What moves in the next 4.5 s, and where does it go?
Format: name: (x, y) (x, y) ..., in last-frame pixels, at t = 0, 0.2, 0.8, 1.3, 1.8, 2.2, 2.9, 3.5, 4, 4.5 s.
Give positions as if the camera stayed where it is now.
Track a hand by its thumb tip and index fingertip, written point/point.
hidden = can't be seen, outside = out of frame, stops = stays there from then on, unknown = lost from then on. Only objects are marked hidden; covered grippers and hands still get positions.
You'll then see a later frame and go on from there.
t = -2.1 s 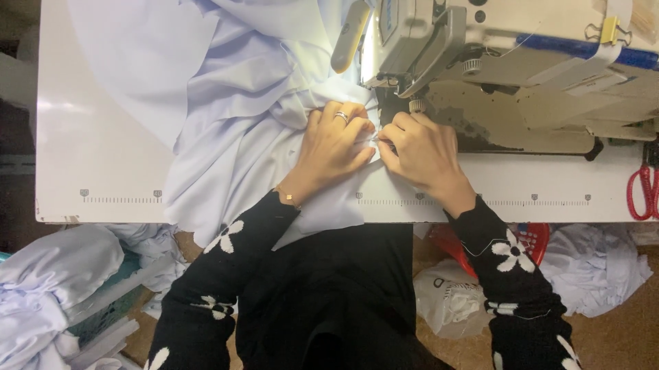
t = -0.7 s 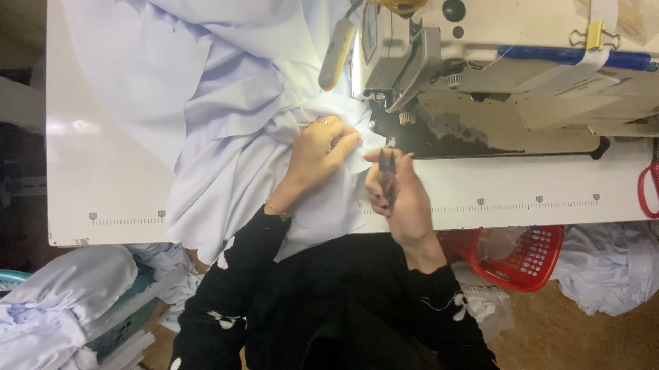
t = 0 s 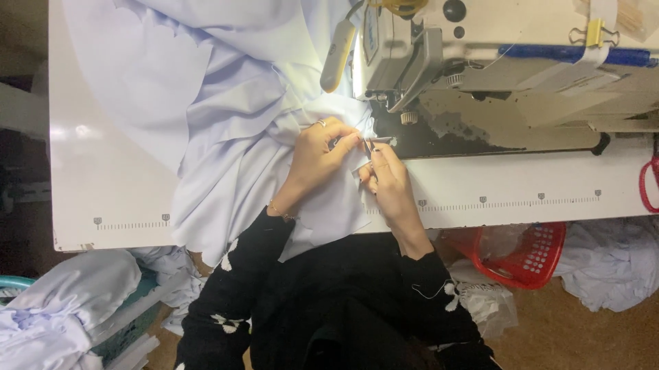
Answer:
small metal thread snips: (371, 158) (372, 156) (372, 156) (408, 145) (421, 159) (377, 158) (376, 153) (382, 148) (417, 157) (433, 161)
right hand: (379, 150)/(357, 145) (380, 149)/(359, 143) (381, 145)/(362, 149) (382, 140)/(394, 138) (408, 148)/(398, 146) (383, 150)/(360, 150) (384, 144)/(359, 158) (387, 138)/(371, 145) (398, 155)/(399, 166) (421, 153)/(417, 167)

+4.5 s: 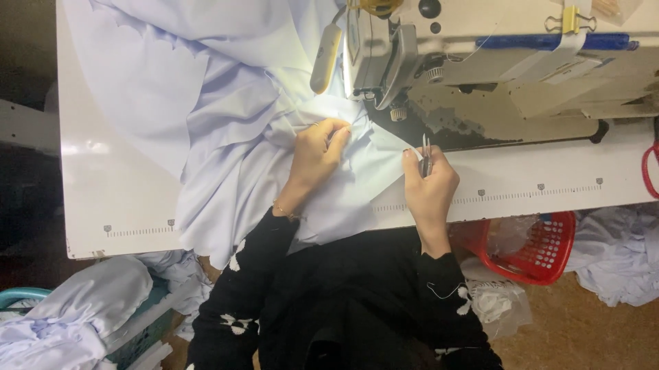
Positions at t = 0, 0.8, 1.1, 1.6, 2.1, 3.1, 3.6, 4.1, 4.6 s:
small metal thread snips: (426, 156) (365, 139) (364, 139) (364, 137) (363, 135) (398, 127) (383, 133) (391, 127) (370, 142)
left hand: (349, 130)/(351, 131) (356, 124)/(360, 123) (355, 123)/(357, 121) (355, 122)/(356, 121) (354, 123)/(357, 121) (359, 125)/(359, 126) (351, 121)/(358, 122) (347, 116)/(351, 119) (354, 122)/(356, 120)
right hand: (414, 149)/(411, 163) (376, 138)/(354, 138) (373, 135)/(354, 136) (373, 135)/(356, 133) (368, 132)/(355, 136) (393, 123)/(399, 128) (377, 129)/(380, 133) (384, 127)/(388, 132) (376, 130)/(352, 136)

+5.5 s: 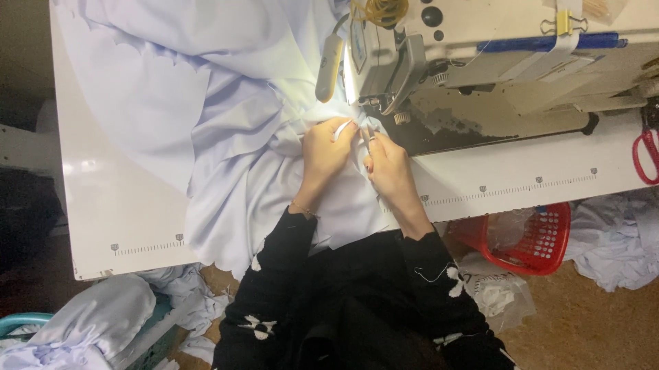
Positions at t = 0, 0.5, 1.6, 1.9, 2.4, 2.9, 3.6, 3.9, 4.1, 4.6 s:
pale lavender-white fabric garment: (253, 125) (254, 125) (255, 127) (255, 129) (255, 132) (264, 132) (255, 135) stops
small metal thread snips: (367, 142) (367, 140) (402, 133) (395, 126) (418, 171) (459, 179) (514, 132) stops
left hand: (356, 125)/(357, 123) (357, 125)/(357, 122) (354, 125)/(354, 122) (352, 125)/(352, 121) (367, 143)/(366, 133) (358, 200)/(342, 173) (336, 218)/(332, 193) (315, 174)/(318, 173) (348, 167)/(344, 163) (345, 191)/(337, 185)
right hand: (372, 143)/(356, 141) (373, 142)/(359, 136) (377, 129)/(393, 127) (380, 124)/(386, 132) (399, 176)/(403, 179) (441, 185)/(452, 173) (362, 213)/(356, 200) (348, 204)/(340, 195) (299, 247)/(291, 214) (358, 226)/(356, 224)

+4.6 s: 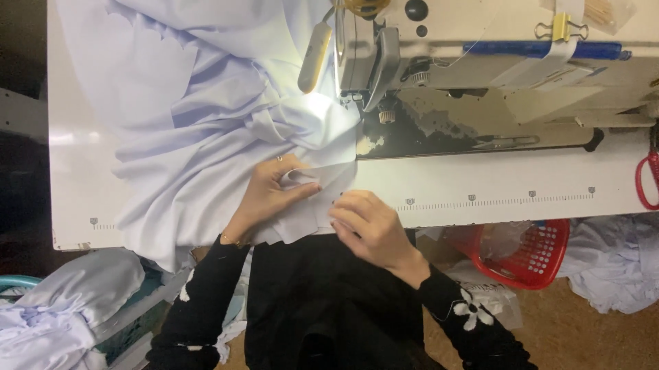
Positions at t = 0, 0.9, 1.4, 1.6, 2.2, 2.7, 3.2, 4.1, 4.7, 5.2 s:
pale lavender-white fabric garment: (233, 121) (234, 122) (233, 122) (240, 123) (239, 121) (235, 119) (235, 118) (243, 110) (234, 108) (241, 108)
left hand: (321, 187)/(314, 180) (303, 145)/(305, 127) (319, 133)/(306, 131) (344, 183)/(334, 183) (351, 178)/(341, 185) (347, 182)/(343, 149) (353, 171)/(346, 139) (266, 140)/(254, 89) (275, 105)/(284, 83) (339, 164)/(315, 153)
right hand: (331, 224)/(329, 222) (349, 225)/(353, 224) (351, 224)/(354, 222) (350, 226)/(355, 224) (350, 224)/(360, 223) (337, 222)/(339, 216) (341, 209)/(347, 207) (353, 166)/(360, 171) (359, 174)/(365, 185) (353, 179)/(360, 184)

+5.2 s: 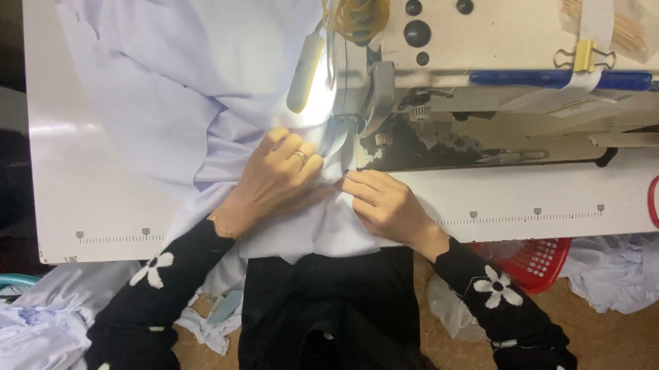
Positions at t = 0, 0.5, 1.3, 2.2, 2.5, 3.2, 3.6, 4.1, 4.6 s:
pale lavender-white fabric garment: (227, 123) (223, 134) (189, 134) (183, 113) (186, 114) (191, 114) (183, 115) (202, 120) (205, 117)
left hand: (333, 183)/(307, 171) (256, 54)/outside (323, 215)/(294, 167) (341, 244)/(336, 196) (328, 207)/(339, 198) (340, 235)/(347, 211) (240, 102)/(258, 107) (330, 174)/(333, 164) (337, 176)/(331, 183)
right hand: (347, 198)/(355, 204) (317, 180)/(303, 156) (339, 150)/(351, 174) (325, 220)/(323, 216) (351, 195)/(351, 189) (349, 201)/(342, 186) (348, 204)/(342, 190) (349, 205)/(348, 194) (351, 205)/(350, 192)

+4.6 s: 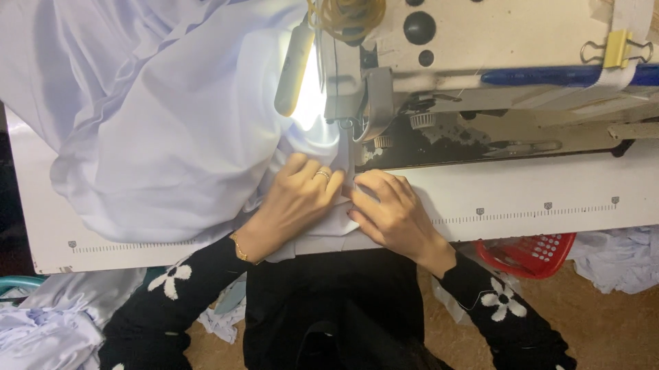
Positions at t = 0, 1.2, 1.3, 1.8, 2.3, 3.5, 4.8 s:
pale lavender-white fabric garment: (191, 121) (179, 117) (177, 117) (182, 112) (187, 98) (190, 98) (185, 115)
left hand: (336, 179)/(329, 186) (328, 151)/(333, 126) (331, 151)/(333, 125) (318, 130)/(321, 140) (326, 158)/(328, 146) (329, 161)/(329, 152) (333, 153)/(333, 149)
right hand: (351, 209)/(350, 195) (344, 174)/(340, 157) (343, 166)/(341, 152) (343, 175)/(342, 154) (342, 214)/(343, 182) (339, 196)/(349, 194) (341, 198)/(342, 190)

